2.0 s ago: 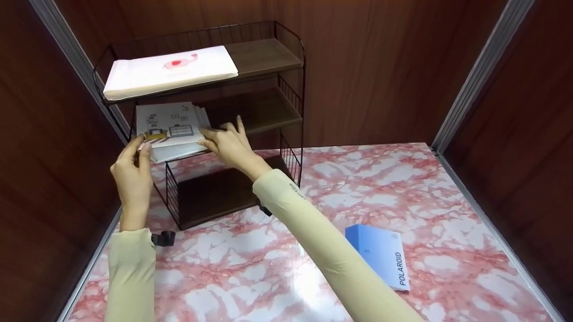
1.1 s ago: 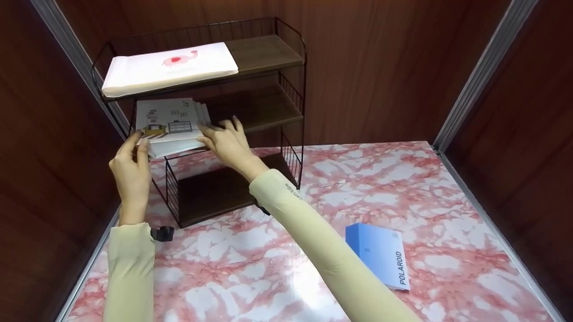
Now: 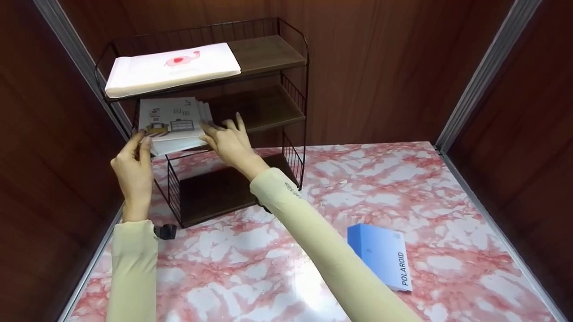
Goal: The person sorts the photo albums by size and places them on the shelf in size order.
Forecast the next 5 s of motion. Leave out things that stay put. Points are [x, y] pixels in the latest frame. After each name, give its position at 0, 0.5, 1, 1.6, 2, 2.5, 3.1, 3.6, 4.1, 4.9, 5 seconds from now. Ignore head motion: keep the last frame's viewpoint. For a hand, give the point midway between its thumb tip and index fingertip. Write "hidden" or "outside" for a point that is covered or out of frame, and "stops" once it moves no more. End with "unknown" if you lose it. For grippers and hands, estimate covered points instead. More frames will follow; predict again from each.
left hand: [151, 131] [151, 132] [149, 132] [151, 133] [152, 137] [157, 138] [165, 140] [174, 143] [176, 147] [191, 151] [194, 151]
right hand: [204, 127] [205, 127] [206, 127] [214, 132] [221, 132] [224, 132] [233, 134] [241, 135] unknown

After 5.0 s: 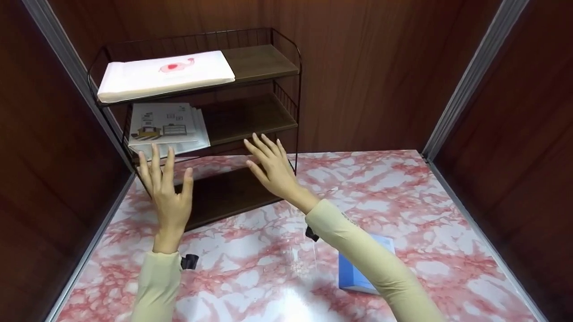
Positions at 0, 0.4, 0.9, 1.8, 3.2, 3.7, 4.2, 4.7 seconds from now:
left hand: [186, 157] [200, 162] [213, 164] [231, 174] [253, 186] [258, 191] [262, 195] [270, 200]

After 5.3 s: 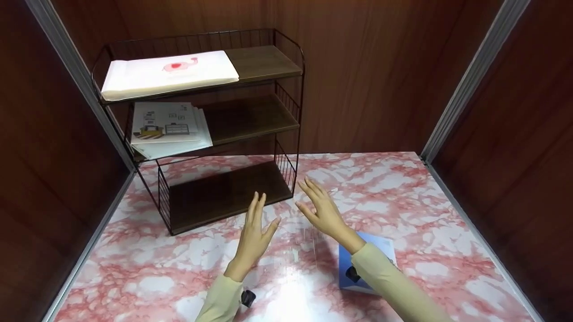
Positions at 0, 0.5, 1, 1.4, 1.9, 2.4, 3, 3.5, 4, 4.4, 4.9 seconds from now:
left hand: [276, 204] [280, 206] [285, 208] [291, 211] [295, 214] [300, 216] [304, 219] [309, 224] [314, 227] [317, 230] [322, 233]
right hand: [302, 190] [305, 192] [311, 195] [313, 197] [315, 202] [320, 202] [324, 205] [328, 209] [332, 211] [335, 214] [339, 215]

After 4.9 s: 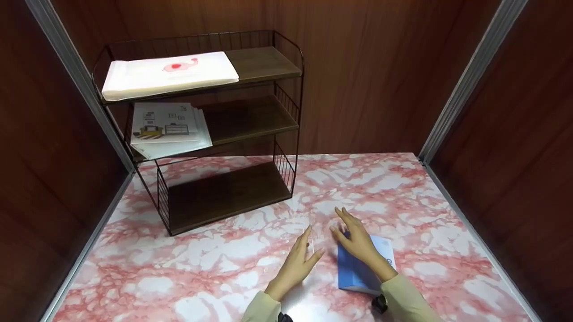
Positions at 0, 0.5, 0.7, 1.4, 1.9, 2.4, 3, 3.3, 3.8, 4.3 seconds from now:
left hand: [321, 233] [323, 237] [325, 238] [333, 240] [335, 241] [339, 242] [341, 242] [342, 242] [344, 245] [348, 247]
right hand: [338, 216] [341, 217] [343, 219] [350, 223] [357, 226] [364, 227] [374, 230] [380, 233] [386, 239] [389, 242]

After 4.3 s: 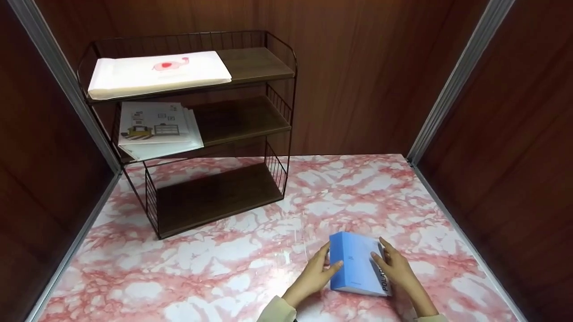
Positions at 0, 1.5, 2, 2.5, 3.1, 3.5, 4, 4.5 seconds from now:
blue Polaroid photo album: [359, 263] [361, 264] [360, 266] [360, 267] [357, 263] [354, 260] [350, 256] [346, 254]
left hand: [340, 248] [341, 255] [340, 254] [342, 261] [340, 257] [341, 257] [337, 253] [334, 251]
right hand: [380, 242] [380, 251] [380, 253] [379, 254] [379, 251] [377, 248] [374, 246] [369, 249]

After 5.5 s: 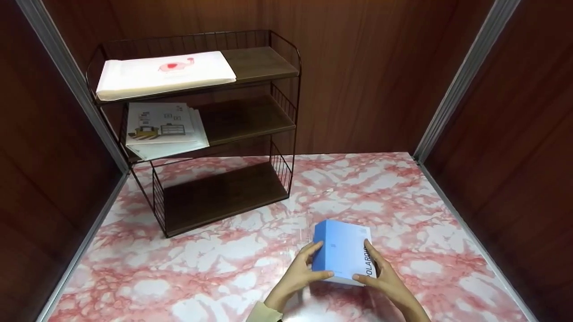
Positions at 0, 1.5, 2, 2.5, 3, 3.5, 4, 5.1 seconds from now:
blue Polaroid photo album: [343, 251] [327, 247] [319, 245] [313, 242] [305, 241] [301, 241] [297, 241] [286, 240]
left hand: [331, 253] [314, 248] [307, 247] [300, 246] [293, 245] [288, 246] [284, 246] [272, 247]
right hand: [363, 253] [349, 251] [343, 249] [336, 245] [329, 243] [324, 243] [319, 242] [308, 241]

